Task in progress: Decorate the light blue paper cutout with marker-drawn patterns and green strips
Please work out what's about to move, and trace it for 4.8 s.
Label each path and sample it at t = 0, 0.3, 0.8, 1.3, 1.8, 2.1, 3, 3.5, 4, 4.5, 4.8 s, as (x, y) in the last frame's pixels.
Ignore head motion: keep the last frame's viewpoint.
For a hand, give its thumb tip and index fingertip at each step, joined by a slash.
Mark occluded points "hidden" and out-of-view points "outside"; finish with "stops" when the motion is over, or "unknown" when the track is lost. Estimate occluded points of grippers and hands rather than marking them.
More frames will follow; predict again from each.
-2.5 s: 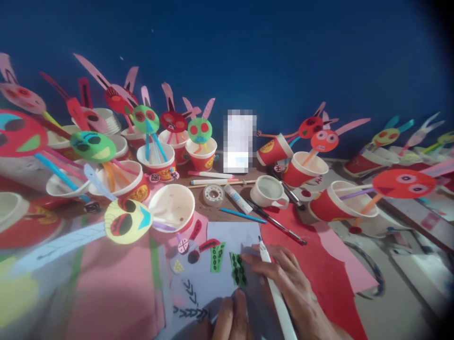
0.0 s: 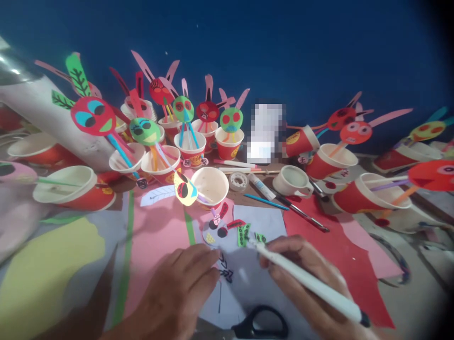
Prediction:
white marker with black tip: (306, 279) (308, 269) (306, 257) (292, 271) (304, 268) (290, 280) (283, 258) (294, 265) (281, 265) (273, 276) (277, 270)
left hand: (204, 278)/(221, 276) (227, 278)/(237, 265) (240, 278)/(246, 268) (239, 276)/(242, 266) (215, 274)/(229, 264) (212, 282)/(223, 266) (230, 265)/(237, 254) stops
right hand: (274, 267)/(274, 255) (277, 258)/(270, 250) (281, 248)/(269, 235) (278, 251)/(262, 250) (282, 258)/(266, 253) (278, 281)/(257, 263) (270, 257)/(266, 245) (267, 254)/(271, 248) (267, 257)/(255, 251) (269, 264)/(249, 263) (274, 266)/(255, 265)

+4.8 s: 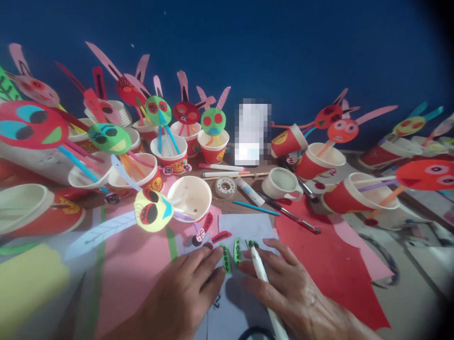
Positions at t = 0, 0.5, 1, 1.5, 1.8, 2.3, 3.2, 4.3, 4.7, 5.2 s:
white marker with black tip: (267, 292) (318, 277) (297, 254) (290, 272) (287, 270) (294, 248) (285, 267) (284, 275) (287, 285) (291, 294)
left hand: (217, 285)/(225, 273) (215, 279)/(228, 269) (216, 266)/(235, 258) (215, 267)/(234, 260) (221, 272)/(234, 261) (214, 272)/(235, 261) (219, 277)/(231, 271) (218, 279)/(230, 270) (215, 272)/(231, 267) (219, 273)/(231, 268)
right hand: (264, 287)/(243, 287) (296, 267)/(274, 248) (280, 247)/(271, 249) (264, 257)/(264, 259) (261, 254)/(261, 256) (272, 243)/(271, 230) (258, 253)/(258, 257) (254, 259)/(254, 262) (256, 264)/(256, 271) (258, 274)/(258, 281)

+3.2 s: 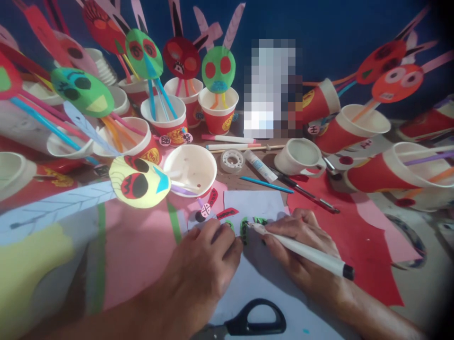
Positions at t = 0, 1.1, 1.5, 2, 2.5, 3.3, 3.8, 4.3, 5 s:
white marker with black tip: (301, 248) (299, 256) (302, 267) (306, 277) (328, 265) (343, 269) hidden hidden (281, 256)
narrow green strip with black circles: (230, 227) (230, 227) (230, 227) (230, 227) (230, 227) (234, 232) (231, 235) stops
left hand: (222, 252)/(235, 247) (222, 254)/(234, 246) (218, 248)/(235, 243) (223, 249)/(236, 244) (220, 251)/(237, 246) (212, 252)/(239, 246) (212, 271)/(228, 256) (213, 267)/(233, 248) (216, 259)/(231, 251)
right hand: (269, 232)/(268, 237) (263, 238)/(262, 241) (264, 243)/(265, 250) (266, 253)/(266, 261) (283, 247)/(277, 238) (313, 264)/(288, 242) unknown

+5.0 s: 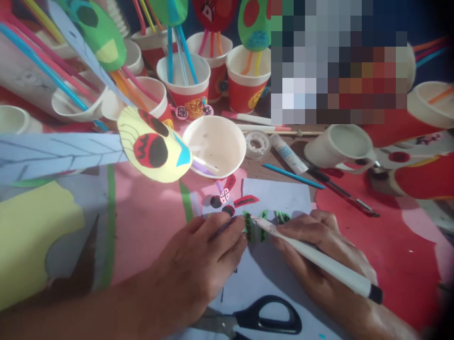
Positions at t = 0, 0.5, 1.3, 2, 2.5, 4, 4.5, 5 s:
white marker with black tip: (316, 259) (313, 260) (322, 285) (346, 287) (359, 277) (342, 295) (272, 305) (284, 295)
left hand: (233, 249)/(247, 242) (231, 249)/(245, 240) (233, 254)/(247, 241) (229, 252)/(246, 242) (223, 250)/(248, 240) (232, 260)/(246, 247) (231, 262)/(244, 248) (225, 248)/(240, 242)
right hand: (278, 235)/(280, 237) (274, 238)/(276, 239) (287, 255)/(284, 262) (298, 260)/(299, 263) (317, 258)/(308, 240) (301, 262)/(293, 266) (293, 338)/(280, 326) outside/(254, 323)

